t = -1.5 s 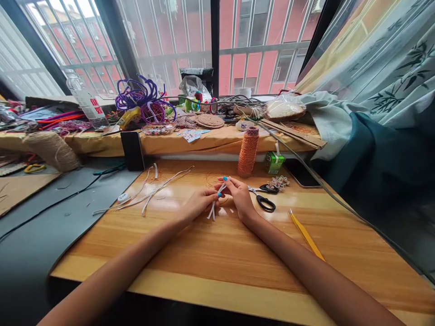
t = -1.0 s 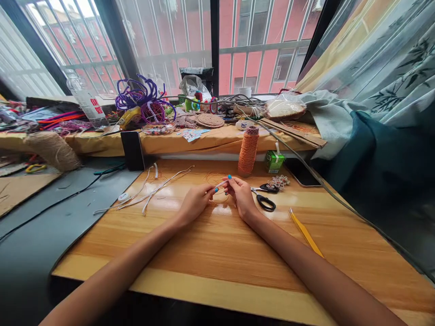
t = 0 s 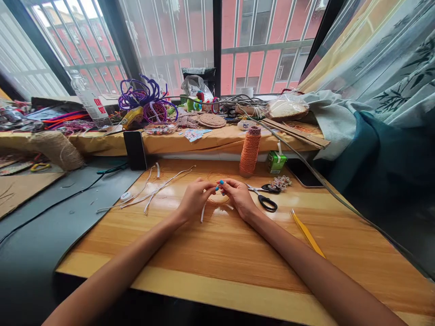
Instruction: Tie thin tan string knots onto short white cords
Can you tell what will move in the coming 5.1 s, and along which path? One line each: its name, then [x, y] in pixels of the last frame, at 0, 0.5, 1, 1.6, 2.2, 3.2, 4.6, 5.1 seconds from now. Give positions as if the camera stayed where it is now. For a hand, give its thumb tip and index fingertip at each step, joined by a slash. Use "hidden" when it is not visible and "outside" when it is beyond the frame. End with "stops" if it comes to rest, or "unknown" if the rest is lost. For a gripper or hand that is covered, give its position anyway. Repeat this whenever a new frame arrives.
bunch of short white cords: [214, 190] [221, 192] [222, 190] [220, 193] [223, 189] [235, 193] [224, 197] [221, 192]
left hand: [216, 189]/[219, 190] [221, 191]/[226, 195] [222, 187]/[228, 195] [225, 189]/[228, 193] [224, 192]/[226, 198] [232, 209]/[232, 216] [216, 200]/[225, 198] [214, 193]/[217, 184]
right hand: [221, 182]/[218, 182] [229, 178]/[225, 180] [231, 176]/[229, 183] [228, 178]/[228, 186] [231, 177]/[229, 184] [241, 176]/[239, 178] [220, 182]/[217, 188] [219, 185]/[216, 183]

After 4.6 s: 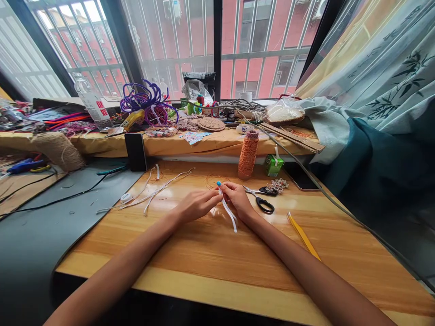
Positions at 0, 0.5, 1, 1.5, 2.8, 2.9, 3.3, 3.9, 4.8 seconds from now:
bunch of short white cords: [223, 199] [220, 194] [218, 193] [218, 192] [211, 191] stops
left hand: [215, 201]/[224, 200] [213, 194]/[216, 186] [214, 192]/[216, 189] [216, 189]/[216, 194] [210, 182]/[209, 184] [210, 182]/[209, 185] [210, 181]/[208, 184] [212, 182]/[211, 185] [211, 182]/[210, 188]
right hand: [219, 184]/[216, 190] [218, 187]/[215, 185] [218, 186]/[216, 185] [217, 187]/[214, 186] [209, 198]/[207, 201] [209, 197]/[207, 202] [210, 194]/[209, 202] [210, 195]/[211, 204] [210, 195]/[212, 205]

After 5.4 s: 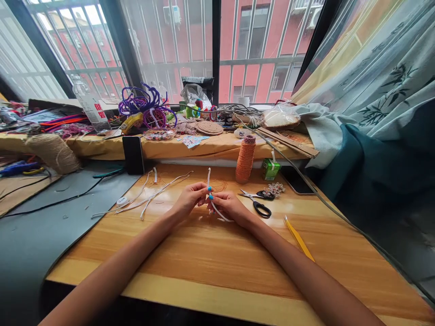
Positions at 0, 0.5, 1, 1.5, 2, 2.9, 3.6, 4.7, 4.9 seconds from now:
bunch of short white cords: [209, 193] [214, 194] [219, 188] [216, 190] [215, 193] [215, 190] [216, 191] [221, 191] [220, 190]
left hand: [211, 189]/[211, 193] [211, 187]/[211, 190] [214, 200]/[220, 194] [213, 193]/[216, 195] [211, 192]/[213, 197] [211, 191]/[212, 188] [212, 191]/[212, 184] [215, 195]/[217, 201] [216, 196]/[217, 199]
right hand: [212, 198]/[208, 204] [214, 195]/[209, 200] [220, 189]/[214, 189] [217, 191]/[213, 191] [215, 193]/[213, 194] [216, 191]/[217, 192] [216, 190]/[217, 192] stops

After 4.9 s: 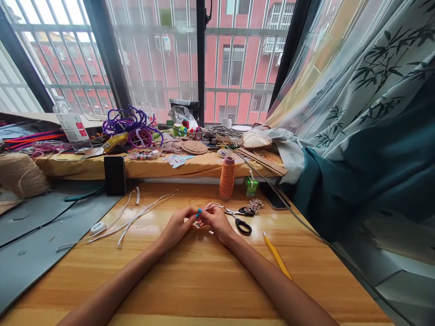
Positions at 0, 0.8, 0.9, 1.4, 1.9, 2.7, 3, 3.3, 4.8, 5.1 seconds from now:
bunch of short white cords: [203, 209] [204, 209] [204, 208] [202, 211] [202, 214] [194, 215] [197, 216] [196, 216] [192, 216] [193, 214]
left hand: [198, 215]/[199, 219] [199, 215]/[198, 215] [200, 216]/[199, 215] [195, 211]/[196, 212] [193, 211]/[195, 214] [192, 214]/[192, 215] [196, 215]/[195, 216] [195, 212]/[194, 217] [194, 211]/[195, 217] [193, 208]/[196, 215]
right hand: [200, 209]/[202, 213] [201, 207]/[202, 210] [202, 207]/[203, 208] [201, 209]/[201, 212] [197, 212]/[196, 218] [196, 217]/[193, 213] [198, 216]/[195, 216] [197, 216]/[195, 217] [193, 220]/[188, 227] [196, 217]/[191, 223]

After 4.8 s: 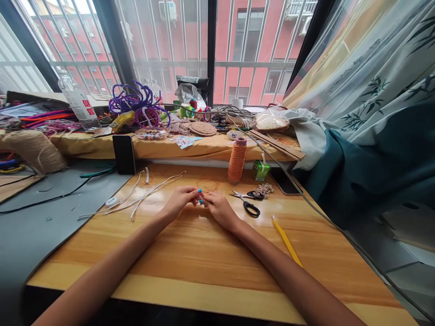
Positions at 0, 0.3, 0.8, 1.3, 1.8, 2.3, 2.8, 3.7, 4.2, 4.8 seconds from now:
bunch of short white cords: [200, 197] [201, 194] [202, 197] [200, 198] [204, 198] [199, 199] [201, 198] [226, 187] [215, 193] [211, 192]
thin tan string: [207, 187] [207, 188] [206, 189] [206, 189] [207, 189] [206, 190] [205, 189] [213, 178] [196, 176] [209, 201]
left hand: [203, 191]/[203, 198] [202, 188]/[205, 195] [200, 194]/[202, 199] [199, 192]/[197, 201] [198, 197]/[204, 197] [193, 195]/[194, 201] [193, 196]/[194, 201] [207, 173]/[208, 174] [182, 152]/[182, 153] [211, 188]/[211, 189]
right hand: [202, 200]/[197, 206] [205, 198]/[200, 203] [204, 198]/[203, 207] [202, 200]/[200, 209] [203, 197]/[202, 207] [199, 202]/[200, 209] [203, 200]/[203, 208] [221, 183]/[220, 191] [211, 193]/[209, 198] [211, 194]/[206, 198]

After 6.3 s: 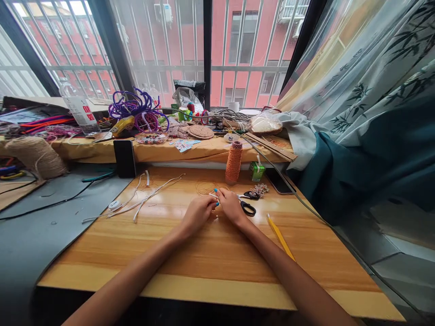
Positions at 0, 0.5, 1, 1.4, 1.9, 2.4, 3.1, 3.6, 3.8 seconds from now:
bunch of short white cords: [215, 197] [211, 201] [213, 198] [213, 196] [213, 198] [221, 204] [207, 198] [221, 192] [212, 185]
left hand: [215, 202]/[219, 206] [206, 204]/[205, 205] [211, 201]/[212, 207] [215, 201]/[217, 203] [210, 201]/[215, 199] [212, 203]/[217, 205] [203, 195]/[206, 198] [210, 196]/[213, 196] [204, 189]/[205, 192]
right hand: [217, 190]/[217, 201] [212, 200]/[214, 203] [215, 195]/[215, 201] [216, 189]/[218, 201] [214, 193]/[217, 203] [216, 195]/[218, 202] [209, 199]/[207, 204] [213, 192]/[215, 201] [212, 196]/[212, 206]

